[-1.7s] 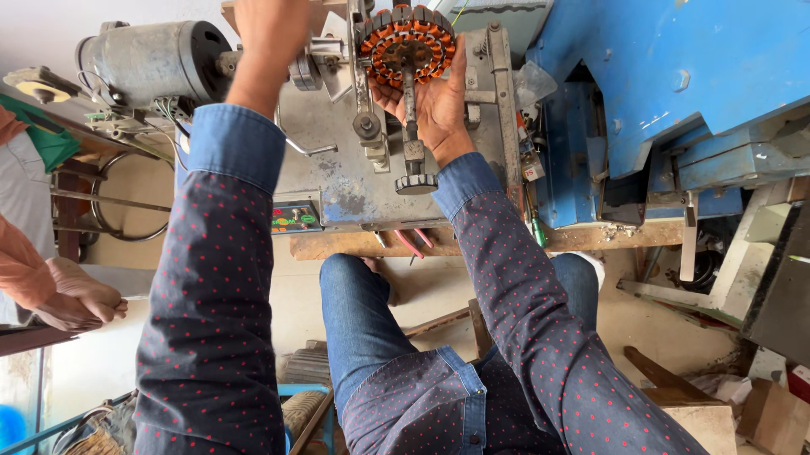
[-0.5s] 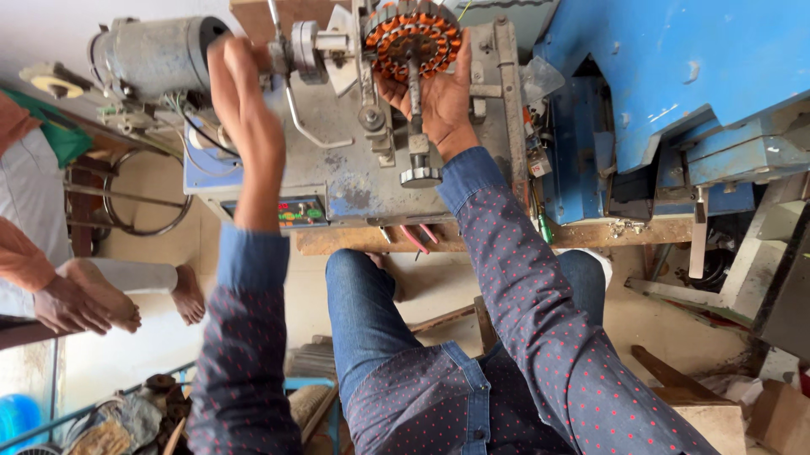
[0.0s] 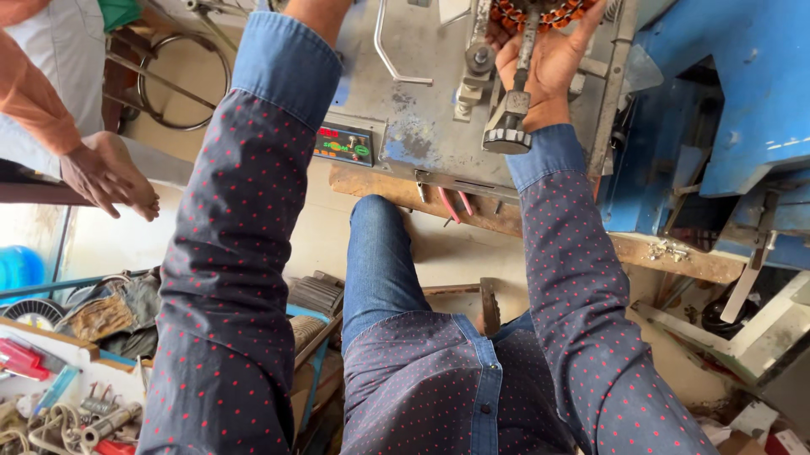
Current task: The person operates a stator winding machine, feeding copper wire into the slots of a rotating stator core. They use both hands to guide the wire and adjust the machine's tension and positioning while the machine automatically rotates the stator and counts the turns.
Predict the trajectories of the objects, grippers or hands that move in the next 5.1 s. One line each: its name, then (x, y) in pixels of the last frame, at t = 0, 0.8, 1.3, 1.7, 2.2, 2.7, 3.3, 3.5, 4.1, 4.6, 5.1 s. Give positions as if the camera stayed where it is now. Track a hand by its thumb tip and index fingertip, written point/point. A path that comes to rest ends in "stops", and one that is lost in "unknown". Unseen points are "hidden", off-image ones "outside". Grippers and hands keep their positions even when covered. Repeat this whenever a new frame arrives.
round stator core with orange slots and copper windings: (538, 10) outside outside outside outside outside stops

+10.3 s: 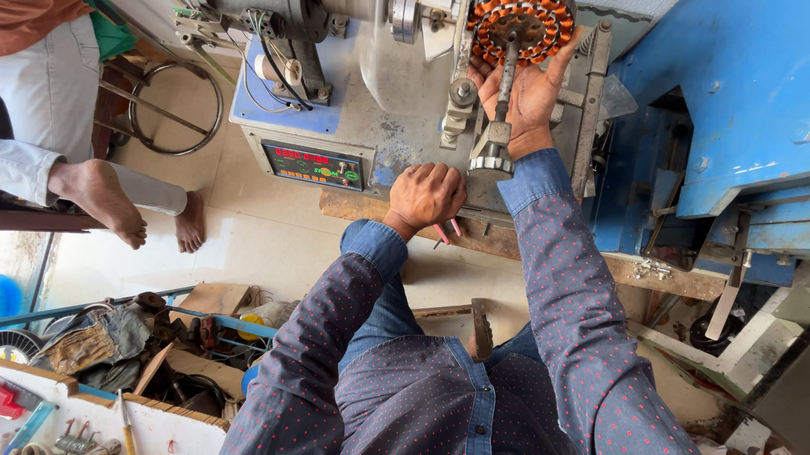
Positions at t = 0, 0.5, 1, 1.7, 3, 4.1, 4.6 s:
round stator core with orange slots and copper windings: (520, 25) (521, 26) (520, 28) (521, 30) (523, 40) (522, 46) (523, 48)
right hand: (580, 50)/(507, 14) (581, 49)/(509, 13) (581, 50)/(504, 14) (581, 52)/(506, 14) (582, 53)/(510, 23) (581, 56)/(502, 26) (581, 55)/(500, 32)

